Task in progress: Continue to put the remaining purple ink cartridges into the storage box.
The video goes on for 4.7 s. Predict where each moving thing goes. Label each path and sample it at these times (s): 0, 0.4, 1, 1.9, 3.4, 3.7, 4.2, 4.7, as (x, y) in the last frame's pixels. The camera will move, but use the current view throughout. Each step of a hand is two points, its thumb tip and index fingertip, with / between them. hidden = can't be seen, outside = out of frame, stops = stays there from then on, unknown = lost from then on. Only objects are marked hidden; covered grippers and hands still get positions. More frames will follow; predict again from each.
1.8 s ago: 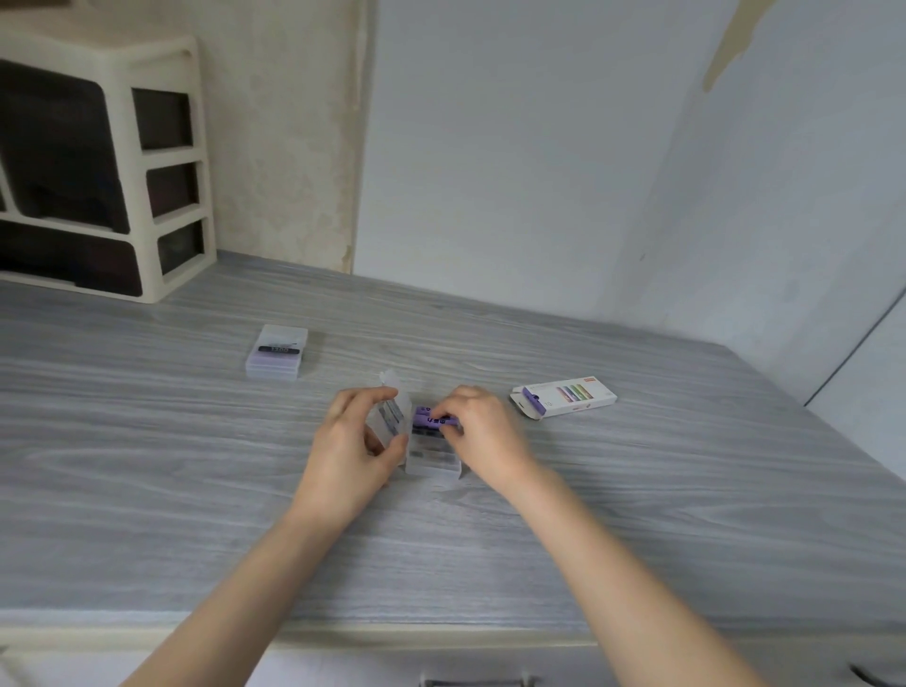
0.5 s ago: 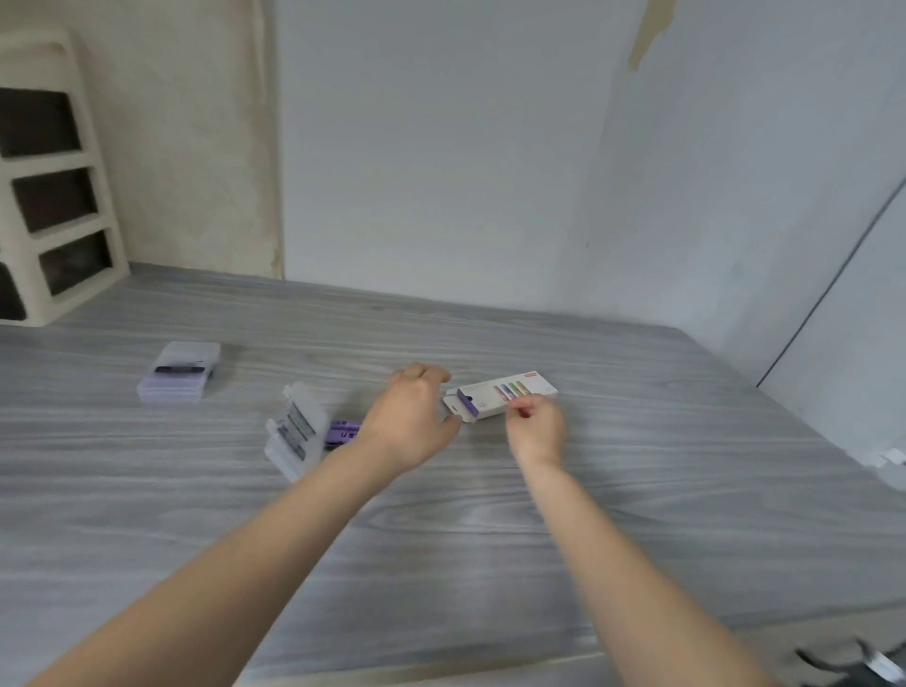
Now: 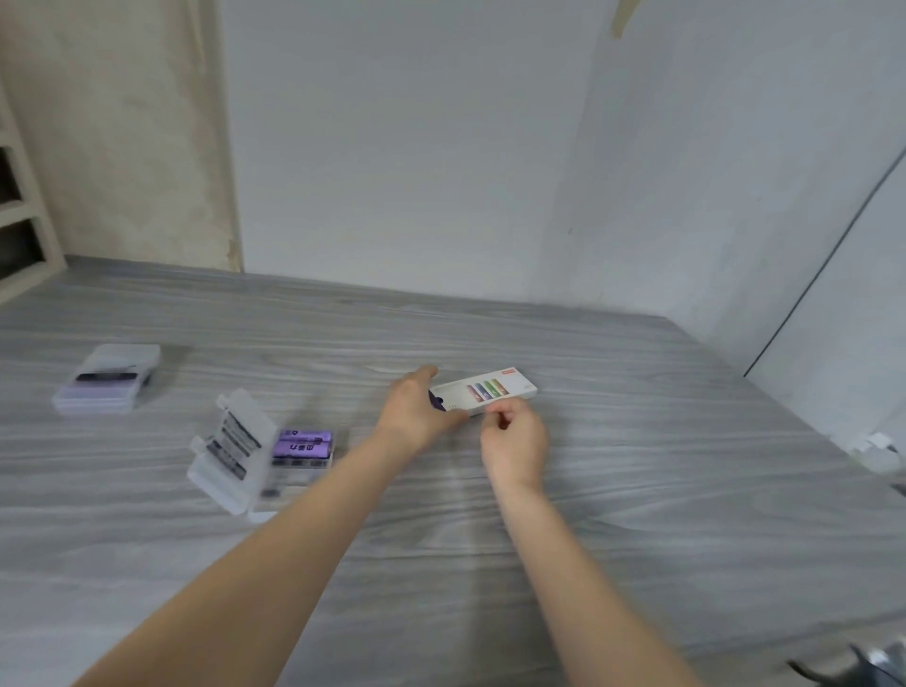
white cardboard cartridge package: (483, 391) (482, 393) (477, 389) (487, 393) (468, 405) stops
purple cylindrical cartridge: hidden hidden hidden hidden (412, 432) (361, 456) stops
left hand: (467, 411)/(434, 366) (466, 409)/(439, 367) (453, 420)/(438, 390) (416, 418)/(411, 395) (388, 456)/(392, 403) (380, 450)/(392, 393) (281, 410)/(319, 337) (227, 398)/(248, 351)
right hand: (497, 413)/(487, 408) (496, 400)/(487, 404) (467, 388)/(458, 399) (476, 392)/(484, 398) (461, 421)/(476, 407) (444, 417)/(435, 412) (312, 432)/(290, 421) (297, 446)/(295, 429)

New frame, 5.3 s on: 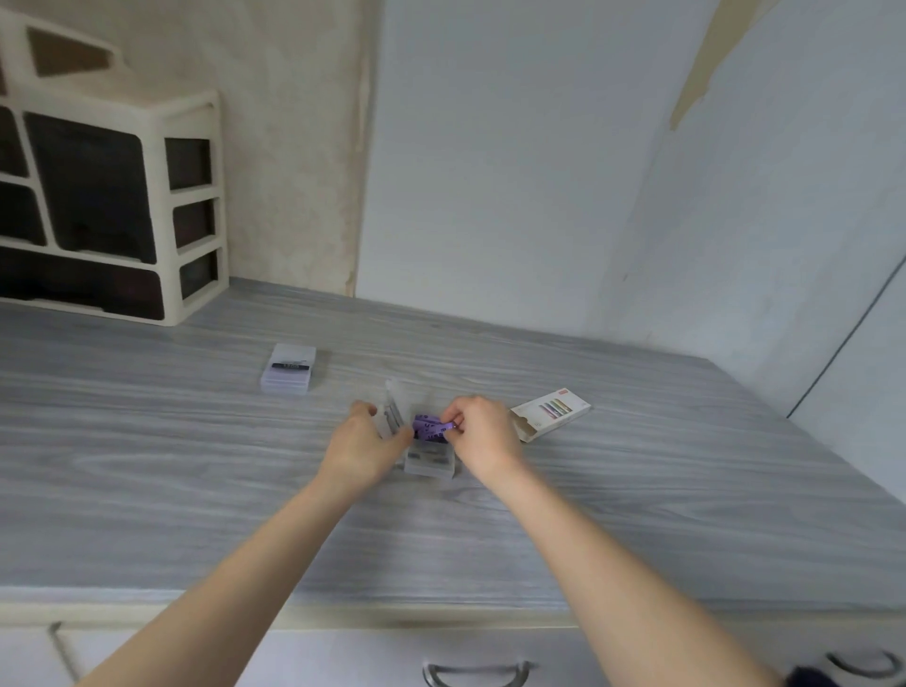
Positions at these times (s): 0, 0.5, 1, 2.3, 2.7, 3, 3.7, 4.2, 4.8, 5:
purple cylindrical cartridge: (436, 426) (432, 426) (421, 441) stops
purple cylindrical cartridge: hidden hidden hidden (494, 429) (495, 416) (443, 428) (430, 447) (419, 450) stops
left hand: (410, 426)/(376, 411) (393, 443)/(389, 447) (389, 442)/(386, 439) (390, 440)/(390, 421) stops
right hand: (451, 429)/(440, 422) (443, 427)/(434, 419) (471, 421)/(460, 421) (486, 437)/(489, 428) (499, 421)/(494, 414) (441, 438)/(442, 425) (426, 451)/(421, 442) (426, 448)/(419, 440) (494, 443)/(480, 439) (493, 445)/(478, 435)

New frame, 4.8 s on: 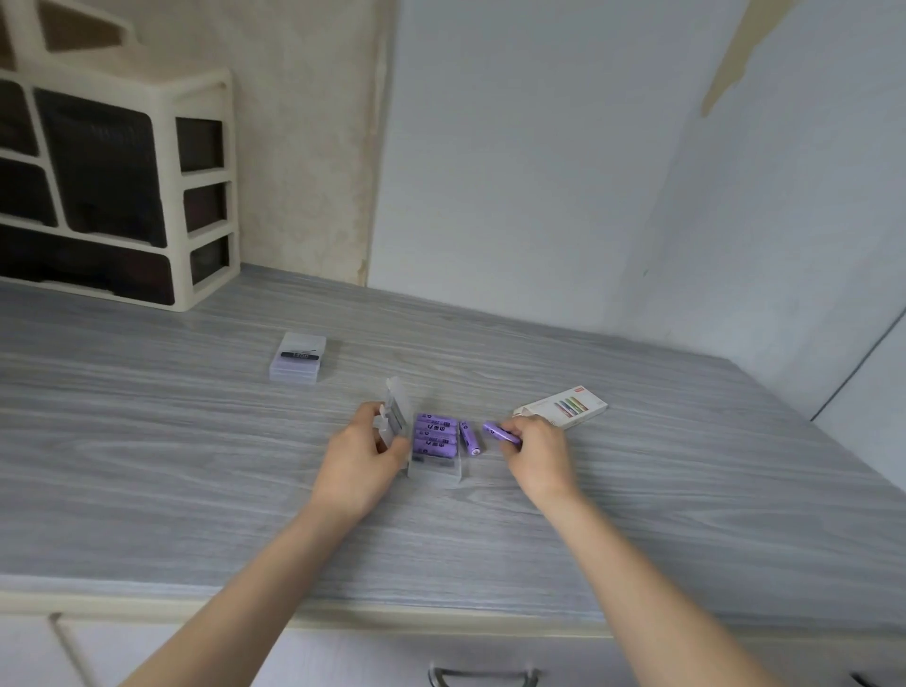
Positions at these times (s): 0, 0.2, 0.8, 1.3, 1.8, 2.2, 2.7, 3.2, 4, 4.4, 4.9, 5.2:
purple cylindrical cartridge: (503, 433) (502, 434) (444, 439) (436, 456) stops
purple cylindrical cartridge: (470, 438) (470, 438) (470, 438) (470, 438) (470, 438) (470, 438) (473, 434) (470, 426) (436, 466) stops
left hand: (400, 433)/(398, 414) (399, 432)/(397, 413) (398, 433)/(398, 416) (398, 433)/(399, 414) (398, 434)/(399, 415) (400, 433)/(400, 414) (401, 433)/(401, 416) (400, 432)/(398, 412) (399, 432)/(397, 416) (400, 434)/(398, 414) (411, 421)/(394, 406) (406, 424)/(409, 392)
right hand: (507, 441)/(492, 435) (506, 442)/(490, 432) (455, 447)/(445, 430) (447, 457)/(429, 446) (444, 456)/(428, 446) (491, 425)/(489, 421) (475, 442)/(474, 434) (481, 438)/(474, 428) (447, 469)/(436, 453) (451, 462)/(444, 456) (493, 449)/(482, 448) (489, 448)/(483, 451)

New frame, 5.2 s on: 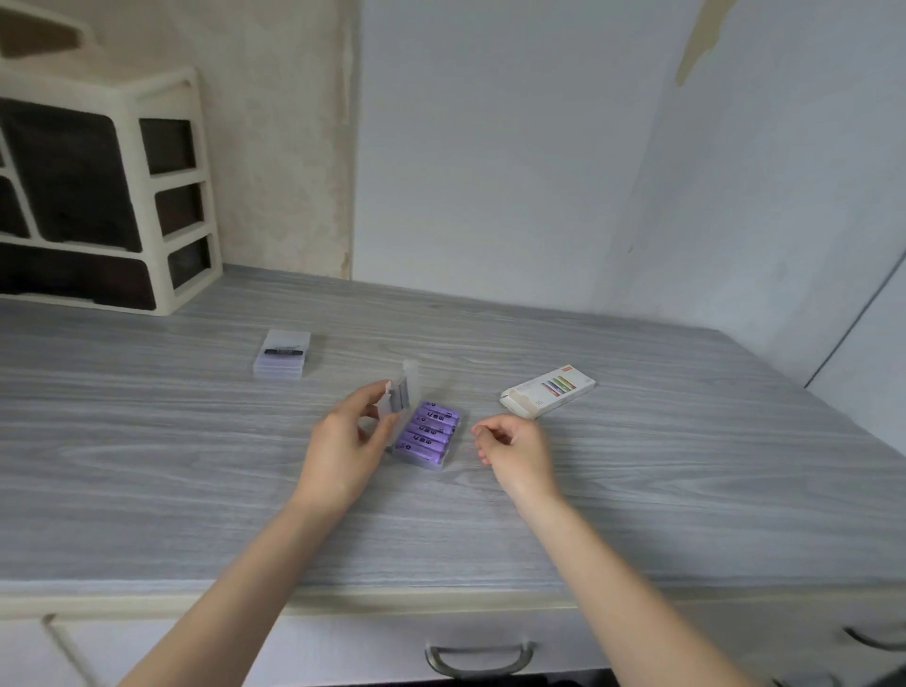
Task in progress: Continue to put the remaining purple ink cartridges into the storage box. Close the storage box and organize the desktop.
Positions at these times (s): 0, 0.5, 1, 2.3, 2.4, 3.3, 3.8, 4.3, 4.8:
clear plastic hinged storage case: (420, 424) (440, 431) (445, 438) (441, 439) (442, 439) (434, 432) (417, 416) (362, 367) (335, 354)
purple cylindrical cartridge: (437, 418) (459, 436) hidden hidden hidden hidden hidden hidden hidden
purple cylindrical cartridge: (432, 426) (448, 437) hidden hidden hidden hidden hidden hidden hidden
left hand: (390, 412)/(391, 380) (400, 406)/(429, 394) (431, 455)/(431, 443) (422, 453)/(426, 441) (423, 453)/(427, 439) (401, 465)/(413, 440) (416, 451)/(432, 422) (353, 391)/(371, 379) (307, 380)/(344, 342)
right hand: (476, 432)/(469, 434) (505, 423)/(495, 418) (483, 406)/(471, 410) (451, 461)/(460, 411) (455, 459)/(461, 411) (465, 445)/(465, 406) (447, 410)/(443, 388) (431, 379)/(424, 365) (421, 388)/(407, 386)

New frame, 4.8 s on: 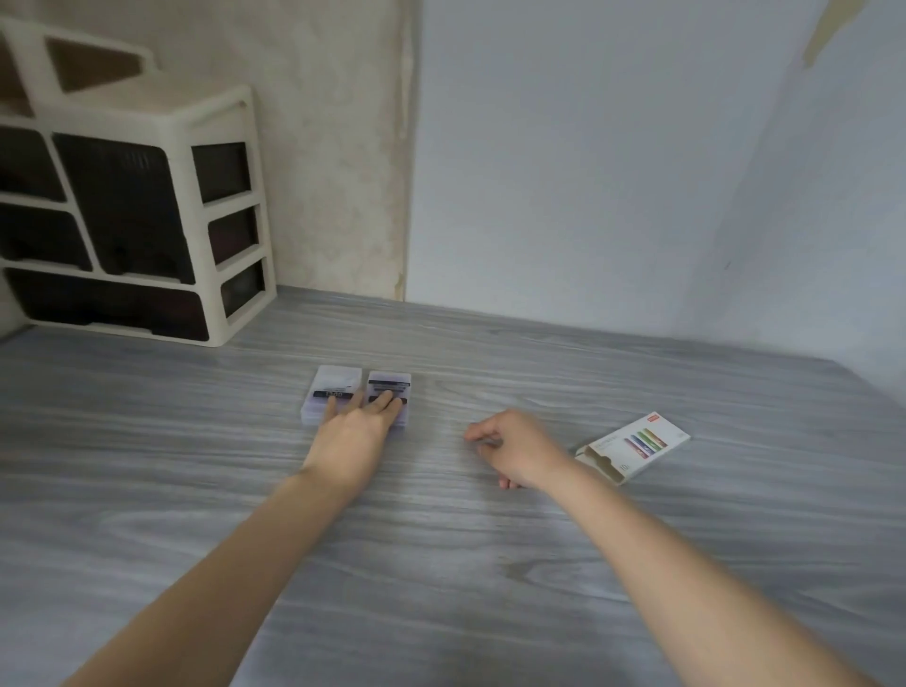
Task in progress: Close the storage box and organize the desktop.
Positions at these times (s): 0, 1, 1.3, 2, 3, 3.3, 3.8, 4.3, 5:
white cardboard cartridge package: (633, 448) (633, 448) (633, 448) (633, 448) (670, 519) (650, 518) (641, 550) outside outside
left hand: (358, 428)/(397, 383) (373, 417)/(384, 390) (374, 413)/(383, 389) (408, 455)/(431, 443) (519, 606)/(537, 590) (521, 650)/(540, 629) (526, 638)/(540, 622) outside outside
right hand: (482, 439)/(466, 434) (482, 444)/(462, 436) (478, 456)/(460, 438) (608, 470)/(571, 413) (651, 568)/(601, 531) (688, 581)/(607, 501) (662, 584)/(612, 527) outside outside

